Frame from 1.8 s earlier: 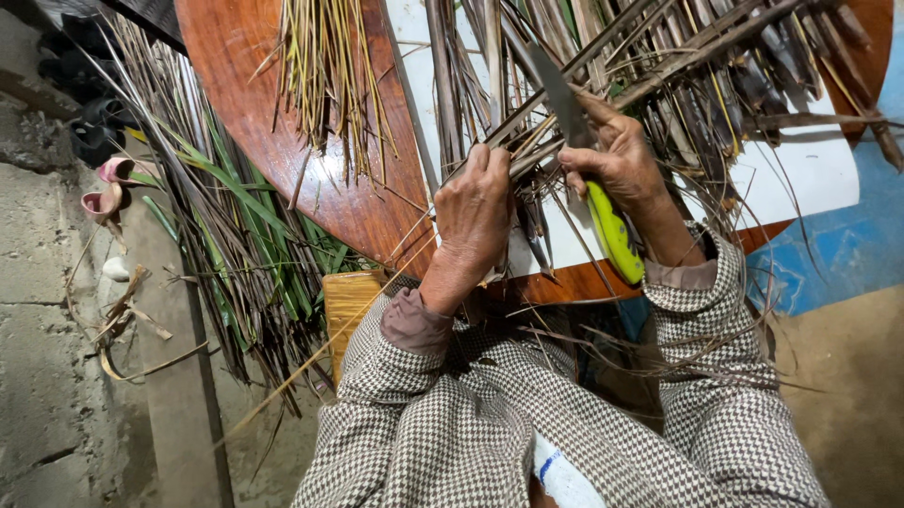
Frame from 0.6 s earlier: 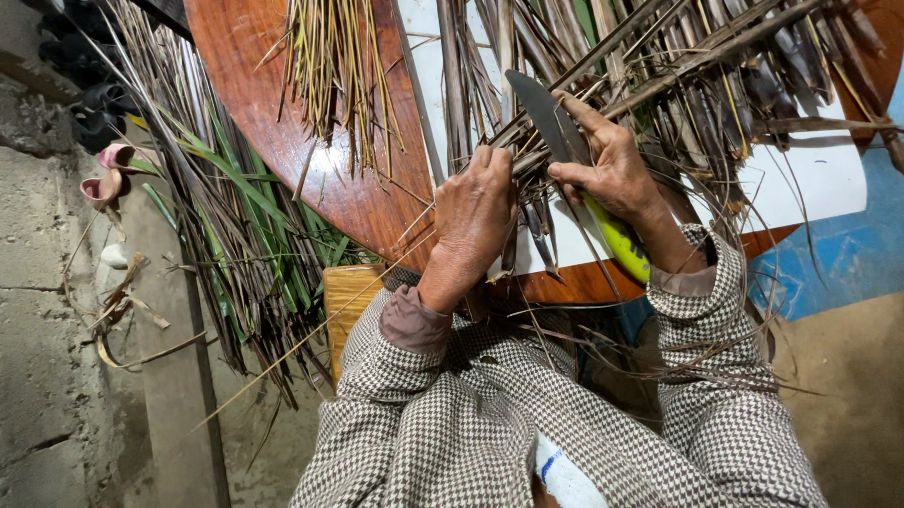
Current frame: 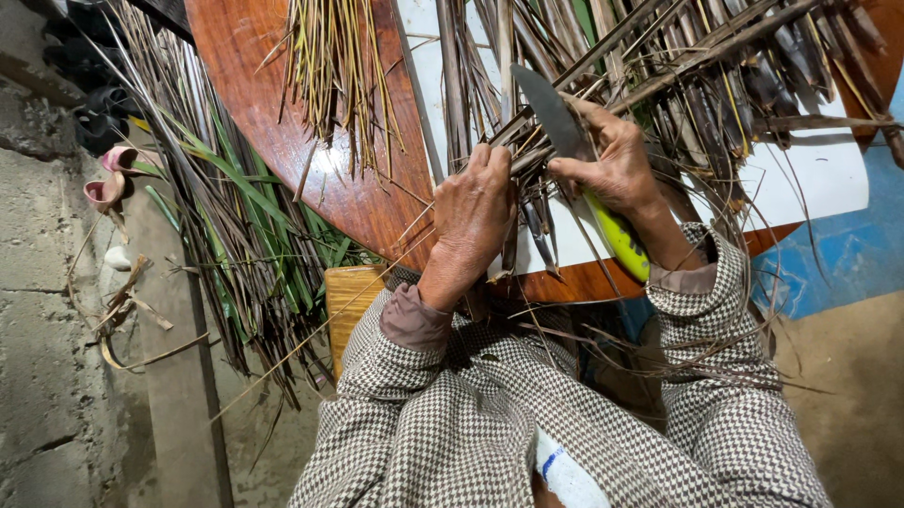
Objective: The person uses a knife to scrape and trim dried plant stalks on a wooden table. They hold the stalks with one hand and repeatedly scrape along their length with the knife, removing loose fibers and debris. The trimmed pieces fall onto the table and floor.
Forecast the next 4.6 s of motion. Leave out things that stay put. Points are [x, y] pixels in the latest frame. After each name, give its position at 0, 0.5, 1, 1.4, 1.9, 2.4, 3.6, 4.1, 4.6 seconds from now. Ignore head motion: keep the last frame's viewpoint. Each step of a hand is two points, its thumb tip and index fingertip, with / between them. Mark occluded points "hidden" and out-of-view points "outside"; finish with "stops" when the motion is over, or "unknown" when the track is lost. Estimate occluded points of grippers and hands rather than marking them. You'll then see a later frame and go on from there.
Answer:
knife with yellow-green handle: [585, 181] [603, 166] [599, 170] [595, 170] [593, 172] [597, 170] [621, 161] [638, 164] [631, 162]
thin yellow leaf rib: [421, 243] [406, 230] [396, 140] [342, 70] [343, 64] hidden hidden hidden hidden
bunch of dried brown leaf strips: [650, 90] [645, 87] [636, 93] [636, 91] [635, 92] [644, 86] [660, 75] [674, 72] [660, 83]
left hand: [504, 173]/[500, 170] [464, 175]/[473, 169] [436, 113]/[443, 107] [386, 64]/[386, 72] [361, 62]/[375, 56] [404, 104]/[408, 97] [474, 154]/[485, 147] [481, 158]/[491, 137] [532, 146]/[533, 139]
right hand: [546, 161]/[554, 99] [571, 138]/[589, 75] [568, 150]/[585, 83] [565, 154]/[582, 86] [563, 155]/[581, 87] [567, 152]/[586, 82] [595, 126]/[593, 99] [630, 118]/[599, 72] [616, 114]/[608, 116]

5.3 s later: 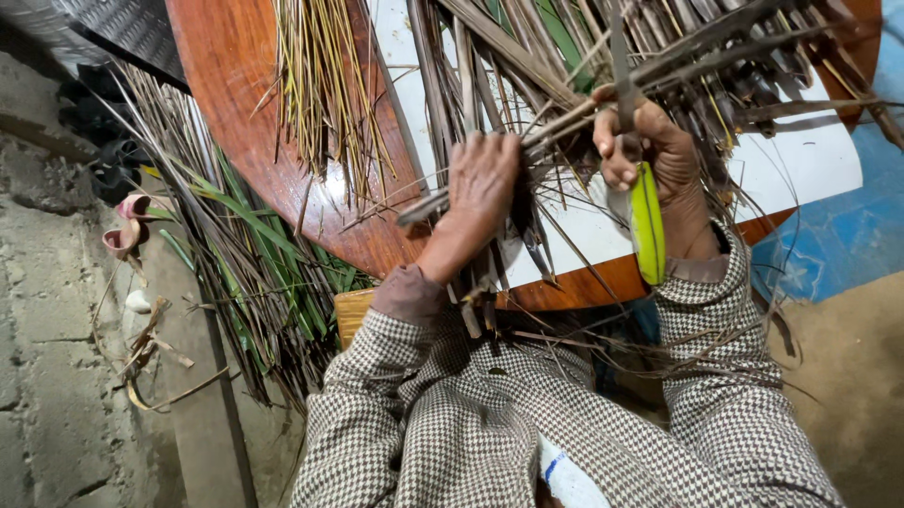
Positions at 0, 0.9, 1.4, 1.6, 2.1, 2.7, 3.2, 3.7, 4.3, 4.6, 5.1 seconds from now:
knife with yellow-green handle: [636, 152] [594, 125] [575, 136] [574, 128] [597, 104] [620, 113] [618, 107] [684, 102] [615, 83] [582, 48] [607, 78]
bunch of dried brown leaf strips: [636, 82] [679, 113] [668, 103] [668, 103] [668, 103] [668, 103] [668, 103] [668, 103] [699, 130] [687, 139] [682, 127]
pale dried palm leaf: [516, 54] [516, 54] [516, 54] [516, 54] [516, 54] hidden hidden hidden hidden hidden [524, 8]
long brown dried palm leaf: [466, 73] [466, 73] [466, 73] [466, 73] [457, 46] [450, 55] [456, 58] [455, 71] stops
left hand: [498, 166]/[514, 153] [524, 221]/[530, 207] [485, 154]/[488, 134] [481, 156]/[482, 132] [466, 128]/[466, 121] [458, 120]/[462, 121] [475, 131]/[469, 116] [490, 161]/[490, 125] [529, 236]/[547, 227] [534, 250]/[555, 232] [546, 249]/[569, 212]
right hand: [635, 117]/[595, 101] [580, 92]/[577, 72] [550, 100]/[541, 68] [550, 93]/[551, 72] [576, 63]/[586, 59] [618, 73]/[621, 71] [601, 68]/[598, 55] [702, 35]/outside [658, 45]/[703, 25] [597, 17]/outside [567, 58]/[574, 40]

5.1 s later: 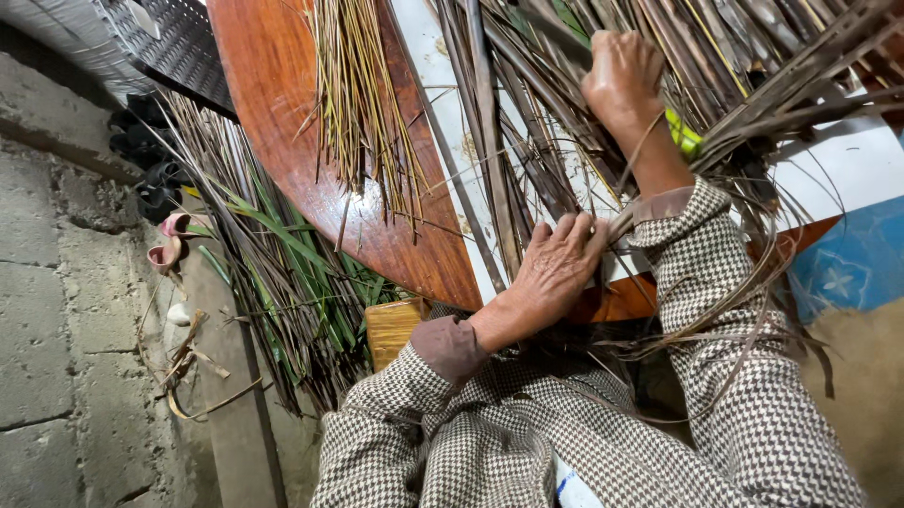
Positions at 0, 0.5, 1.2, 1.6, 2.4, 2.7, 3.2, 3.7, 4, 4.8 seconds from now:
knife with yellow-green handle: [636, 92] [609, 104] [571, 121] [567, 126] [566, 127] [584, 117] [555, 137] [576, 114] [588, 103] [594, 98]
bunch of dried brown leaf strips: [720, 141] [787, 116] [705, 161] stops
pale dried palm leaf: [558, 34] [557, 65] [554, 119] [557, 117] [555, 129] [549, 138] stops
long brown dried palm leaf: [484, 92] [484, 92] [476, 82] [467, 80] [484, 89] [484, 91] [521, 107] [548, 117] [560, 106] [565, 102]
left hand: [579, 263]/[602, 226] [590, 279]/[619, 242] [493, 141]/[479, 135] [490, 142]/[473, 131] [500, 142]/[477, 100] [491, 137]/[478, 101] [521, 152]/[517, 119] [487, 181]/[485, 155] [466, 239]/[469, 206] [443, 229]/[435, 207]

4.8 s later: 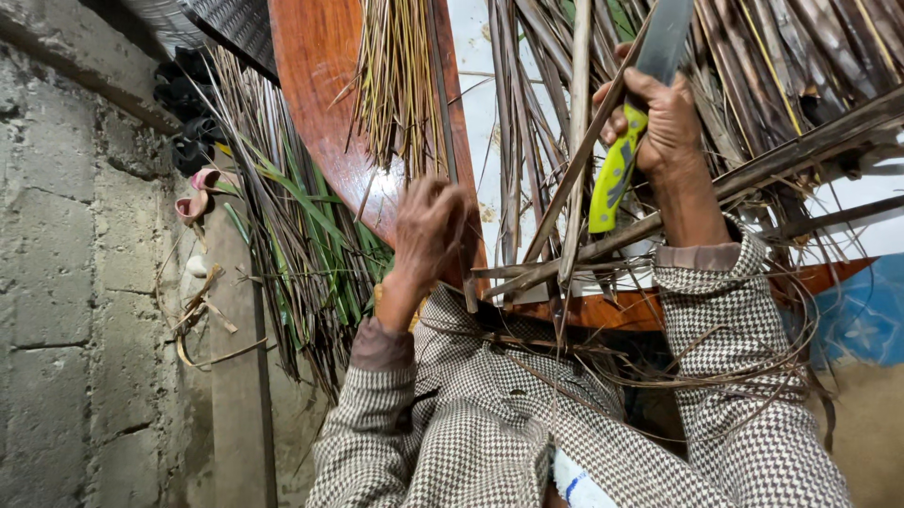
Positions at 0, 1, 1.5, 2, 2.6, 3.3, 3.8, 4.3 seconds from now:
knife with yellow-green handle: [640, 99] [669, 94] [642, 109] [639, 116] [616, 146] [665, 152] [726, 110] [634, 151]
bunch of dried brown leaf strips: [742, 181] [748, 159] [744, 178] stops
pale dried palm leaf: [579, 120] [579, 120] [579, 120] [579, 120] [594, 130] [590, 145] stops
long brown dried palm leaf: [610, 99] [645, 93] [613, 102] [612, 95] [562, 88] [542, 66] [551, 68] [621, 77]
left hand: [468, 212]/[463, 189] [537, 319]/[549, 301] [533, 269]/[553, 257] [548, 250]/[555, 251] [547, 196]/[536, 200] [514, 156]/[527, 166] [502, 173]/[497, 192] [488, 187]/[484, 210]
right hand: [623, 71]/[617, 56] [656, 61]/[660, 46] [627, 81]/[633, 79] [620, 94]/[632, 84] [580, 168]/[611, 105] [680, 107]/[670, 87] [753, 64]/[742, 65] [609, 119]/[601, 116]

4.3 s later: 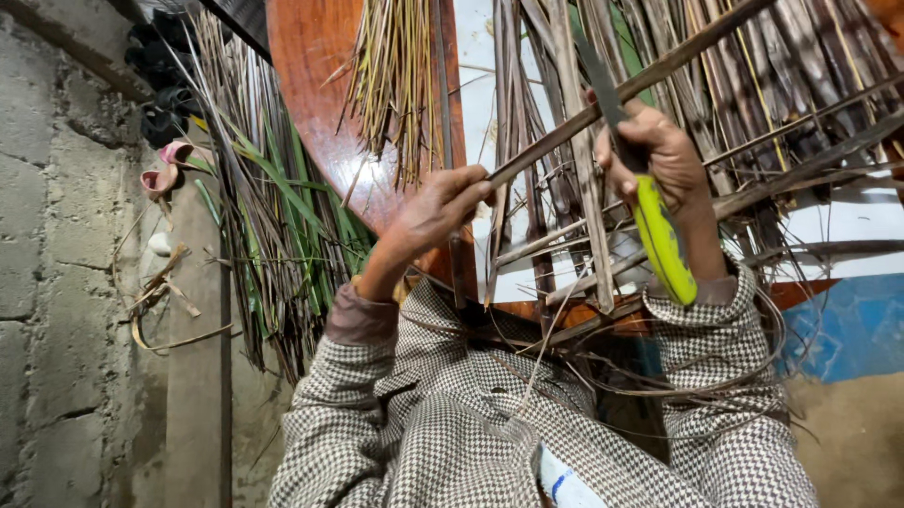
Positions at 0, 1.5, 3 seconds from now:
knife with yellow-green handle: [633, 162] [588, 190] [581, 221]
long brown dried palm leaf: [629, 87] [676, 86] [610, 77]
left hand: [487, 186]/[481, 208] [527, 136]/[519, 140] [489, 122]/[490, 122]
right hand: [612, 128]/[604, 124] [577, 142]/[568, 148] [558, 183]/[537, 122]

